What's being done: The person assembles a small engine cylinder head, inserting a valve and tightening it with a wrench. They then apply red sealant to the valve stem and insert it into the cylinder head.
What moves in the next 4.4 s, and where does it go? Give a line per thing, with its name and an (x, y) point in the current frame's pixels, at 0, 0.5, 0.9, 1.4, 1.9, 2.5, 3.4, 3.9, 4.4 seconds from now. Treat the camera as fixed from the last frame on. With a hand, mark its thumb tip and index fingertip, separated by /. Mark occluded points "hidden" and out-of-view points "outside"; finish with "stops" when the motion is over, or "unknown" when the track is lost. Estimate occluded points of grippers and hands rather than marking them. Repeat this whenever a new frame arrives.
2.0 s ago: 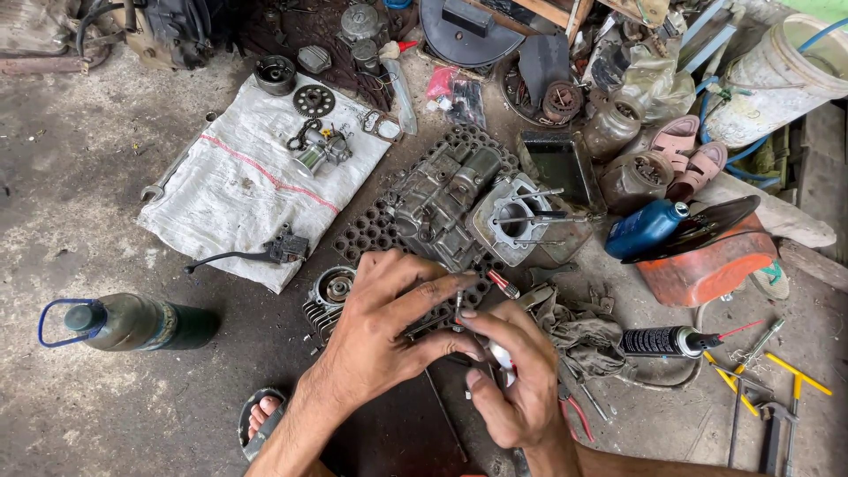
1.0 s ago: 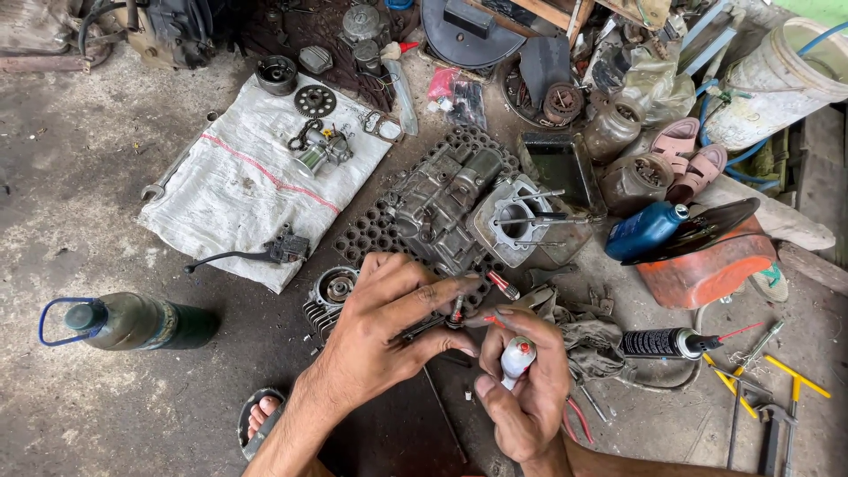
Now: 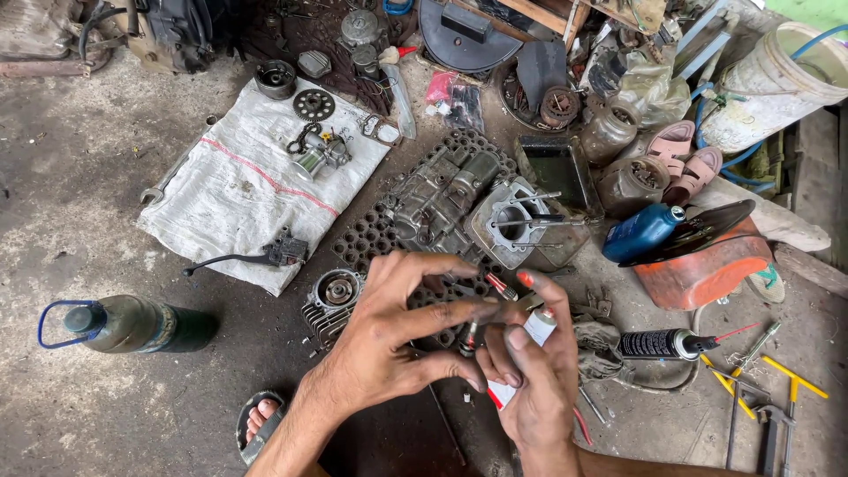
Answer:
small metal valve stem with red sealant: (472, 337) (501, 320) (506, 316) (489, 292) (475, 285) (471, 283) (468, 279) (459, 269) (459, 267)
red and white sealant tube: (521, 356) (534, 355) (543, 355) (538, 382) (519, 361) (511, 335) (525, 329) (531, 339) (557, 360)
left hand: (475, 380)/(495, 307) (500, 348)/(488, 304) (499, 336)/(490, 313) (486, 318)/(471, 310) (464, 307)/(451, 303) (456, 305)/(451, 300) (459, 303)/(450, 293) (447, 294)/(437, 281) (440, 299)/(443, 284)
right hand: (514, 334)/(523, 282) (519, 317)/(577, 263) (525, 314)/(589, 264) (522, 396)/(638, 374) (493, 374)/(519, 315) (489, 330)/(477, 301) (496, 337)/(479, 289) (518, 337)/(466, 281) (554, 327)/(467, 284)

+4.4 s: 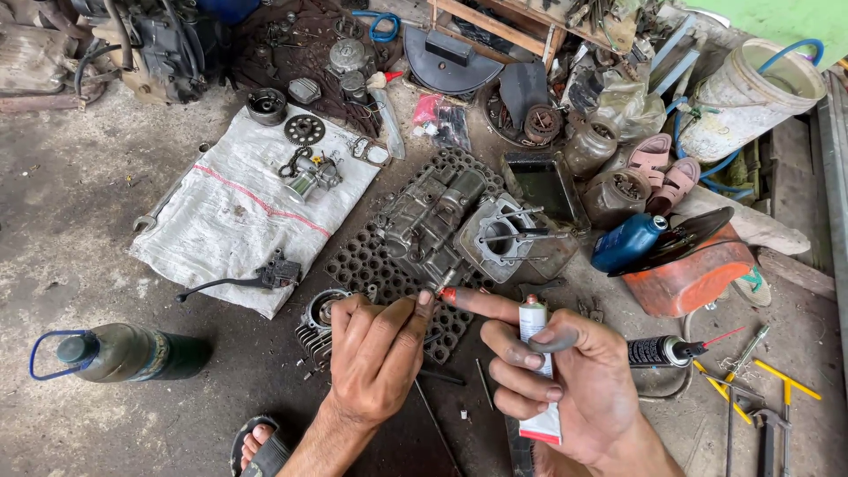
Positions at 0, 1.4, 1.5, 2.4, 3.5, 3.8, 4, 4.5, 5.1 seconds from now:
small metal valve stem with red sealant: (441, 285) (434, 306) (433, 307) (434, 298) (470, 344) (460, 343) (444, 334) (431, 335) (442, 331)
red and white sealant tube: (537, 371) (506, 344) (503, 346) (483, 341) (537, 283) (541, 312) (519, 385) (493, 403) (513, 404)
left hand: (424, 317)/(427, 302) (431, 319)/(427, 302) (427, 318)/(424, 300) (435, 313)/(425, 304) (469, 367)/(466, 303) (464, 370)/(456, 308) (443, 360)/(439, 303) (428, 355)/(420, 300) (445, 346)/(433, 300)
right hand: (532, 340)/(450, 301) (498, 330)/(446, 291) (496, 328)/(440, 295) (478, 312)/(441, 295) (468, 324)/(511, 165) (483, 321)/(522, 198) (493, 398)/(487, 291) (469, 408)/(450, 331) (500, 390)/(460, 326)

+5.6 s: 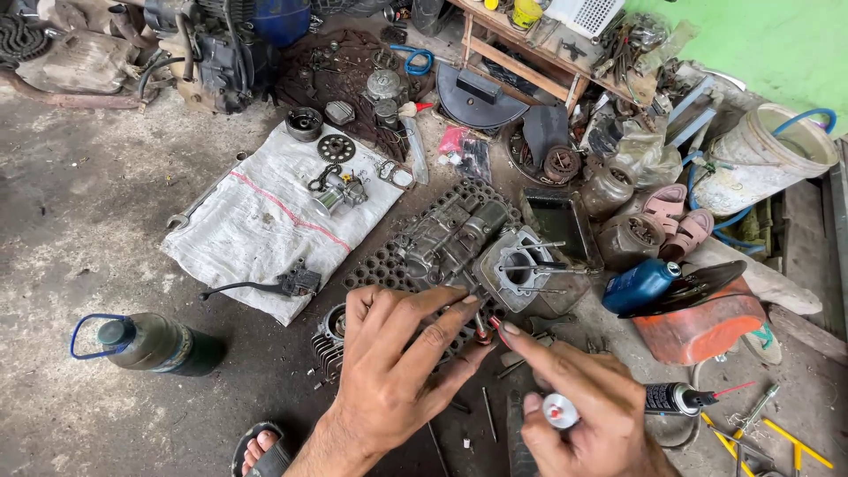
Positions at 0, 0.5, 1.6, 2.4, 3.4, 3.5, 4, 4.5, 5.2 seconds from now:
small metal valve stem with red sealant: (481, 327) (482, 332) (480, 325) (485, 330) (501, 344) (495, 343) (464, 310) (467, 308) (464, 319)
red and white sealant tube: (559, 412) (565, 399) (524, 397) (543, 401) (546, 375) (545, 377) (528, 346) (518, 355) (487, 372)
left hand: (486, 339)/(473, 306) (489, 344)/(477, 307) (487, 345)/(471, 305) (492, 349)/(477, 307) (505, 366)/(495, 319) (505, 368)/(487, 317) (474, 332)/(451, 286) (475, 329)/(456, 286) (470, 336)/(454, 296)
right hand: (538, 391)/(510, 332) (524, 386)/(505, 329) (522, 393)/(502, 316) (536, 383)/(511, 321) (518, 359)/(502, 274) (517, 359)/(497, 276) (519, 337)/(531, 274) (515, 350)/(539, 304) (477, 394)/(489, 312)

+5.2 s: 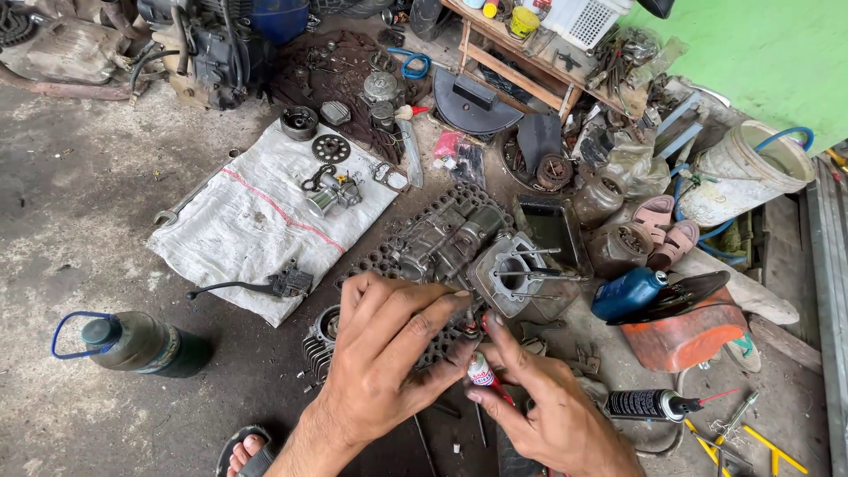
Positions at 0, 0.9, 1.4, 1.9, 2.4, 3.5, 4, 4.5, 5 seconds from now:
small metal valve stem with red sealant: (470, 325) (469, 323) (471, 323) (467, 321) (478, 355) (482, 347) (491, 357) (472, 340) (468, 336)
red and white sealant tube: (486, 378) (505, 377) (501, 371) (506, 366) (503, 388) (553, 369) (552, 352) (543, 378) (526, 374)
left hand: (476, 342)/(461, 302) (472, 333)/(462, 301) (477, 336)/(464, 304) (467, 330)/(458, 299) (478, 384)/(470, 322) (487, 362)/(477, 318) (495, 373)/(481, 328) (476, 344)/(464, 313) (473, 345)/(459, 312)
right hand: (475, 400)/(489, 318) (489, 391)/(481, 331) (501, 383)/(486, 329) (514, 380)/(487, 329) (487, 409)/(507, 333) (531, 384)/(556, 286) (504, 347)/(552, 221) (519, 378)/(545, 305) (501, 391)/(480, 336)

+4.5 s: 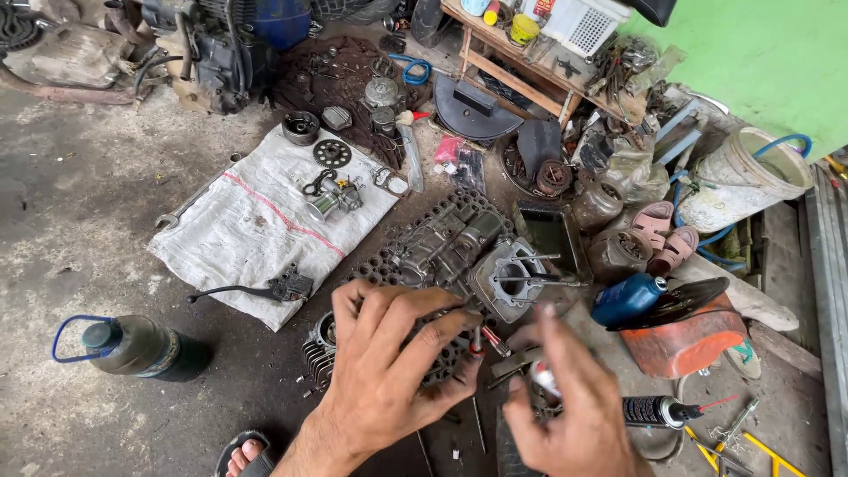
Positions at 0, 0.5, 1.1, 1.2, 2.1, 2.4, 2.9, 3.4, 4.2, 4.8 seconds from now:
red and white sealant tube: (546, 380) (529, 376) (537, 366) (537, 368) (554, 400) (551, 410) (543, 385) (527, 399) (557, 388) (529, 405)
left hand: (481, 347)/(469, 315) (478, 347)/(464, 315) (487, 348)/(465, 317) (484, 349)/(458, 320) (472, 365)/(450, 315) (474, 358)/(453, 312) (483, 354)/(476, 319) (496, 366)/(482, 324) (477, 338)/(472, 313) (485, 359)/(472, 327)
right hand: (522, 381)/(548, 307) (504, 394)/(483, 338) (523, 381)/(482, 330) (525, 383)/(482, 333) (534, 427)/(497, 335) (533, 440)/(485, 360) (494, 372)/(526, 301) (499, 374)/(500, 298) (521, 383)/(518, 345) (506, 425)/(499, 366)

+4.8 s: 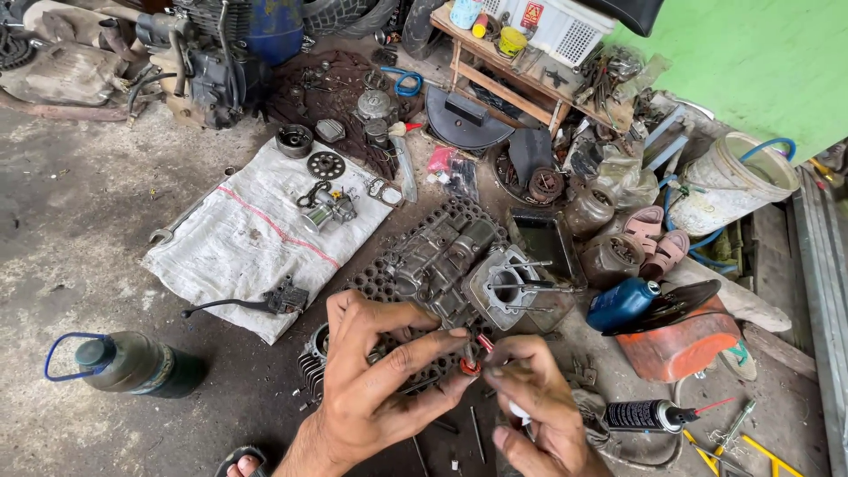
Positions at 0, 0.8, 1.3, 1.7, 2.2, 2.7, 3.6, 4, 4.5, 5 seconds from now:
small metal valve stem with red sealant: (468, 359) (474, 357) (470, 354) (462, 368) (466, 360) (497, 377) (506, 381) (462, 342) (456, 355) (462, 337)
red and white sealant tube: (521, 411) (541, 410) (552, 430) (496, 418) (548, 423) (515, 442) (509, 435) (517, 443) (501, 426) (524, 418)
left hand: (474, 364)/(460, 333) (480, 375)/(461, 330) (471, 373)/(461, 326) (460, 377)/(457, 340) (467, 379)/(461, 330) (490, 396)/(488, 347) (498, 394)/(497, 354) (459, 362)/(450, 317) (456, 366)/(443, 325) (465, 353)/(452, 317)
right hand: (498, 431)/(490, 372) (549, 445)/(536, 305) (515, 447)/(583, 362) (481, 444)/(472, 372) (593, 429)/(501, 321) (488, 468)/(495, 314) (508, 469)/(517, 319) (515, 476)/(469, 353) (498, 439)/(470, 354) (508, 417)/(507, 340)

